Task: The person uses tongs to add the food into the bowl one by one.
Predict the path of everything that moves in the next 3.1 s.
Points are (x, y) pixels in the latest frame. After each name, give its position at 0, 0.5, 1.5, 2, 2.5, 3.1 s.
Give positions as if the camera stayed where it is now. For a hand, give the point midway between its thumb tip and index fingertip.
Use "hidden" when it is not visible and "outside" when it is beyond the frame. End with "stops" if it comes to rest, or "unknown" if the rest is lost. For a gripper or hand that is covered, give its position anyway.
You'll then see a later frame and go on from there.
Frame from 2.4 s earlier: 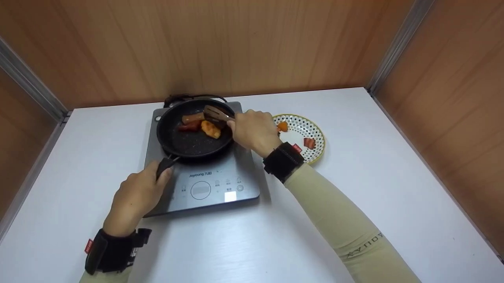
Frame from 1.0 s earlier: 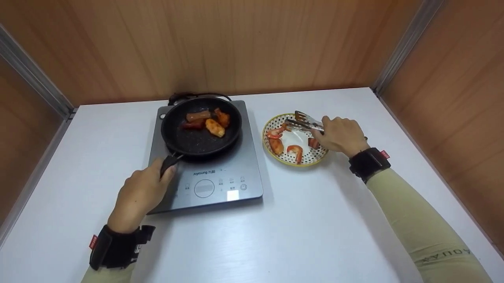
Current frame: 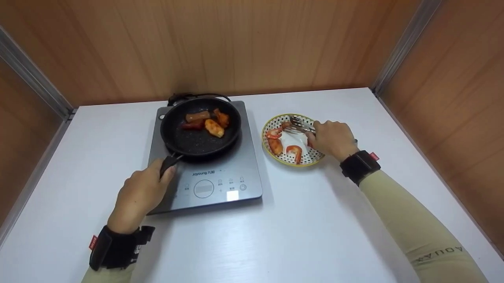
metal tongs: (303, 127) (303, 127) (307, 125) (306, 122) (293, 117) (260, 115)
small orange food chunk: (286, 124) (287, 124) (290, 124) (287, 119) (273, 114) (236, 113)
right hand: (309, 132) (310, 132) (315, 132) (314, 128) (301, 124) (273, 123)

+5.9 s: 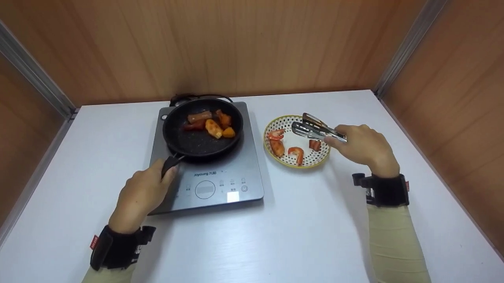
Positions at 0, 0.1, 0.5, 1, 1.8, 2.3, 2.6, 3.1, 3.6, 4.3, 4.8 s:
metal tongs: (319, 130) (321, 132) (333, 137) (335, 143) (332, 144) (328, 143) (325, 143) (324, 141) (323, 140) stops
striped pork belly piece: (315, 145) (315, 145) (315, 145) (315, 145) (313, 144) (310, 142) (308, 141) (308, 141) (306, 139) (305, 138) (304, 135)
right hand: (324, 135) (326, 137) (336, 143) (339, 150) (336, 150) (332, 148) (328, 148) (328, 147) stops

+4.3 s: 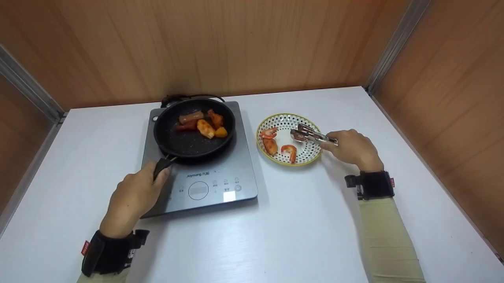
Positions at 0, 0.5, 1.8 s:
metal tongs: (315, 135) (314, 134) (294, 132)
striped pork belly piece: (298, 135) (296, 133) (272, 124)
right hand: (319, 142) (318, 140) (299, 139)

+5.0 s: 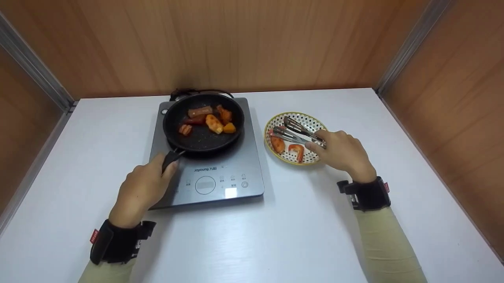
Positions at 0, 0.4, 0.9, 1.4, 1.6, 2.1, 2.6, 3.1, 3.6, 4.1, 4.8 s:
metal tongs: (301, 134) (302, 140) (294, 144) (296, 144) (296, 144) (294, 143) (294, 144) (293, 143) (294, 141) (290, 132) (253, 128)
glazed chicken wing: (278, 144) (278, 144) (278, 144) (278, 142) (278, 141) (277, 138) (276, 140) (275, 139) (276, 136) (268, 124) (229, 120)
right hand: (306, 141) (308, 146) (301, 153) (302, 153) (303, 153) (303, 150) (302, 153) (302, 153) (305, 148) (299, 140) (266, 138)

